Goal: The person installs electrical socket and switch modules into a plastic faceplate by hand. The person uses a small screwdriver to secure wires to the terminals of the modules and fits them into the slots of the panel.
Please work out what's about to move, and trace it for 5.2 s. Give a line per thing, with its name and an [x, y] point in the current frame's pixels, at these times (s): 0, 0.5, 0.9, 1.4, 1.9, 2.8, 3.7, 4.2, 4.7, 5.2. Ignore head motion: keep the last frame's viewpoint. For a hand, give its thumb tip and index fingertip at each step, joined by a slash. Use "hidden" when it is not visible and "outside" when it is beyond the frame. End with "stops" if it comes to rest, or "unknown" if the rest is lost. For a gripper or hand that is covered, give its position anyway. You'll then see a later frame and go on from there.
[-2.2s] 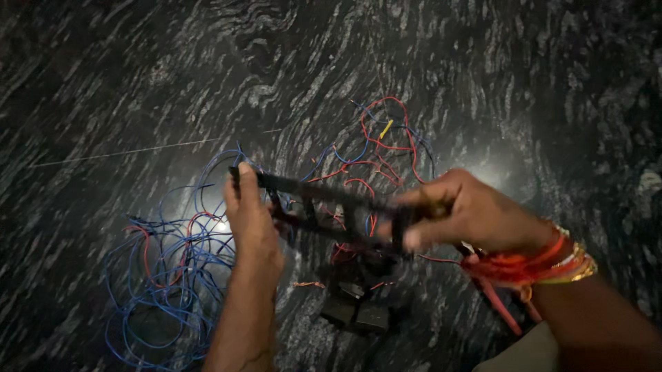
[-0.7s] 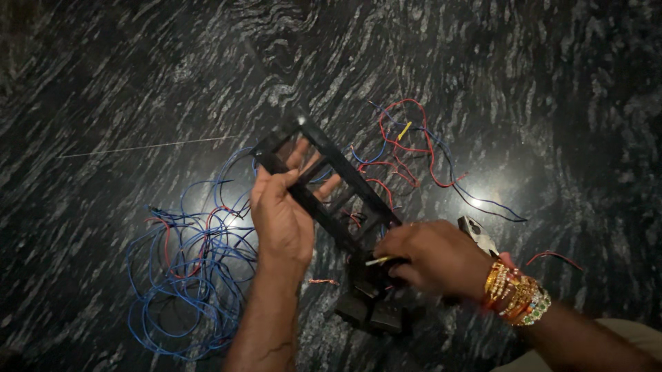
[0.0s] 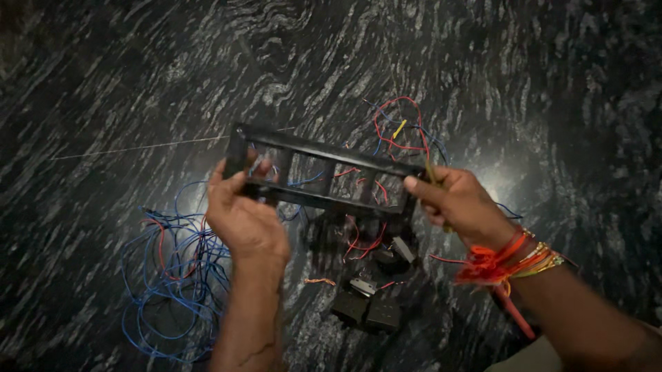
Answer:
black plastic faceplate frame: [325, 176] [337, 185] [337, 185] [334, 220] [327, 231] [322, 205] [326, 199] [325, 199] [332, 205] [323, 216]
small yellow screwdriver: [434, 184] [443, 188] [443, 188] [433, 217] [382, 296] [376, 282] [411, 218] [410, 218] [405, 226] [393, 244]
left hand: [236, 180]/[229, 157] [240, 174]/[245, 181] [243, 177]/[248, 181] [240, 172]/[252, 174] [271, 175]/[274, 159] [274, 161]/[276, 144] [274, 163]/[264, 150] [274, 165]/[265, 154] [280, 173]/[282, 163] [319, 166]/[302, 168]
right hand: [409, 184]/[413, 193] [421, 167]/[421, 179] [418, 168]/[415, 178] [410, 266]/[400, 233] [381, 319]/[368, 300] [373, 299]/[371, 282] [387, 231]/[382, 233] [386, 234]/[382, 234] [392, 248]/[377, 248] [370, 283]/[362, 261]

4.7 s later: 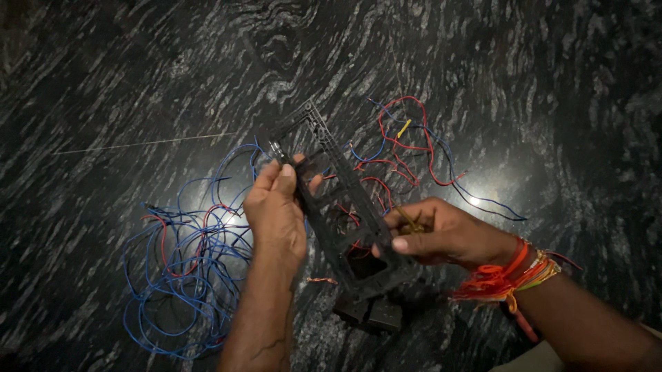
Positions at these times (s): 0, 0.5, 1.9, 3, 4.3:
black plastic faceplate frame: [339, 202] [329, 212] [317, 180] [389, 168] [379, 189]
small yellow screwdriver: [413, 223] [401, 241] [428, 196] [502, 145] hidden
left hand: [287, 168]/[289, 158] [327, 161]/[309, 164] [290, 182]/[300, 141] [297, 166]/[304, 164] [273, 159]/[292, 173]
right hand: [400, 246]/[384, 245] [377, 281]/[369, 258] [393, 210]/[396, 207] [482, 126]/[472, 138] [463, 136]/[451, 149]

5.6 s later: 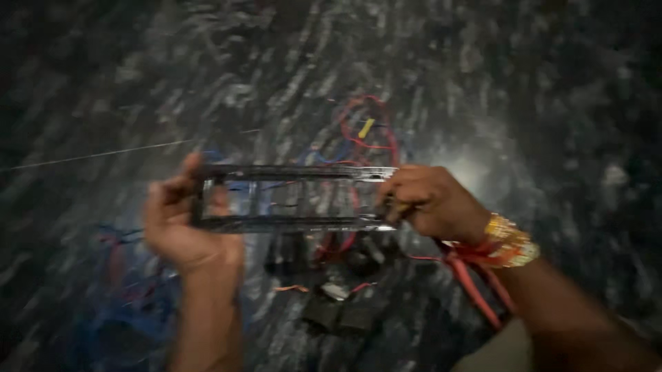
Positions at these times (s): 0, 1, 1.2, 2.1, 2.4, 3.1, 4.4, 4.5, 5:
black plastic faceplate frame: [298, 198] [343, 187] [342, 187] [338, 186] [342, 186] [378, 194] [351, 187] [352, 187] [346, 169]
small yellow screwdriver: [395, 210] hidden hidden [449, 163] [452, 162] [440, 165] [454, 156] [460, 153] [459, 153]
left hand: [150, 184]/[176, 181] [269, 167]/[272, 183] [269, 169]/[274, 188] [262, 176]/[270, 183] [270, 175]/[274, 182] [353, 182]/[335, 196] [270, 180]/[259, 169] [269, 178]/[256, 159] [258, 168]/[258, 160]
right hand: [398, 209]/[398, 217] [424, 149]/[414, 158] [422, 153]/[411, 155] [422, 164]/[407, 148] [424, 163]/[410, 145] [391, 180]/[443, 153] [423, 157]/[418, 138] [429, 155]/[426, 132] [428, 147]/[415, 167]

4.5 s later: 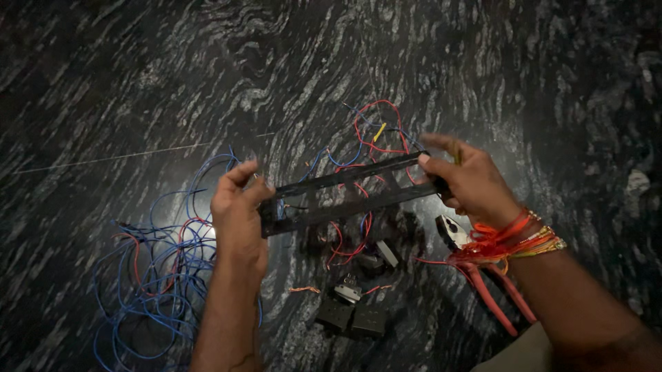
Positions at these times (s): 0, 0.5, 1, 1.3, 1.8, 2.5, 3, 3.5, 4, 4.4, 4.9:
black plastic faceplate frame: [350, 194] [343, 176] [344, 191] [341, 193] [338, 191] [319, 246] [316, 251] [305, 206] [303, 173] [333, 179] [330, 183]
small yellow screwdriver: [457, 160] [455, 161] [455, 161] [452, 164] [453, 164] [408, 243] [367, 316] [386, 237] [409, 186] [436, 174] [435, 183]
left hand: [267, 185]/[255, 166] [256, 175]/[256, 168] [260, 170]/[272, 186] [261, 172]/[272, 189] [257, 175]/[268, 187] [239, 179]/[265, 191] [262, 179]/[295, 182] [232, 180]/[258, 171] [211, 183]/[241, 171] [249, 166]/[272, 188] [247, 172]/[261, 182]
right hand: [426, 162]/[424, 139] [424, 155]/[412, 174] [420, 159]/[423, 179] [417, 160]/[417, 178] [423, 167]/[413, 164] [406, 336]/[378, 294] [371, 364]/[354, 333] [393, 268]/[369, 254] [388, 182]/[388, 190] [417, 164]/[410, 163] [414, 170]/[413, 167]

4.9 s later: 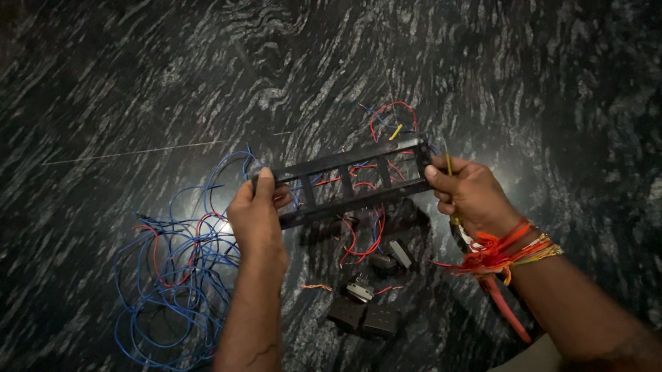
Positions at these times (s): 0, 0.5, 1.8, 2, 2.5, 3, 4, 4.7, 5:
black plastic faceplate frame: [344, 181] [348, 185] [346, 192] [347, 194] [343, 191] [343, 198] [316, 231] [347, 185] [348, 195]
left hand: [264, 168]/[277, 179] [294, 170]/[290, 185] [300, 173]/[287, 190] [299, 177]/[288, 194] [289, 174]/[278, 187] [261, 169]/[269, 191] [249, 169]/[252, 156] [263, 177]/[279, 191] [264, 172]/[288, 192]
right hand: [429, 170]/[428, 167] [435, 164]/[430, 162] [425, 170]/[425, 178] [424, 170]/[425, 179] [427, 166]/[429, 178] [431, 188]/[431, 173] [404, 313]/[401, 295] [426, 170]/[429, 176] [423, 175]/[422, 181]

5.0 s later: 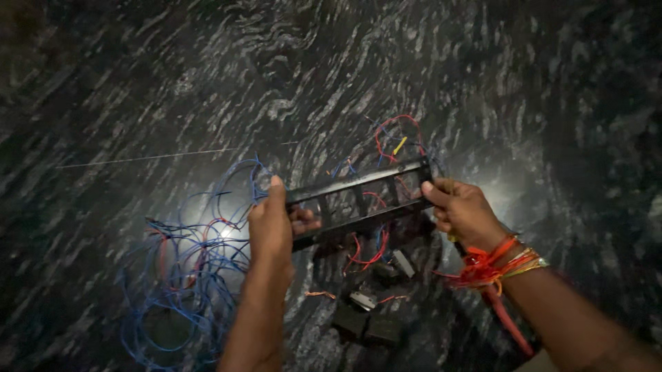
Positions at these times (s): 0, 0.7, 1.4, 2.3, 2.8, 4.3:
black plastic faceplate frame: [354, 203] [352, 200] [370, 207] [361, 204] [365, 207] [368, 199]
small yellow screwdriver: [452, 207] [443, 230] [412, 255] [440, 192] [467, 192] [407, 227]
grey-faced switch module: [401, 265] [401, 265] hidden [417, 191] [430, 184] [363, 218]
left hand: [273, 178]/[295, 198] [255, 193]/[279, 203] [287, 193]/[310, 207] [288, 193]/[313, 201] [285, 193]/[309, 207] [309, 197]/[338, 209]
right hand: [427, 185]/[425, 191] [415, 229]/[420, 234] [399, 287]/[396, 259] [435, 192]/[413, 194] [418, 194]/[439, 173] [370, 227]/[375, 207]

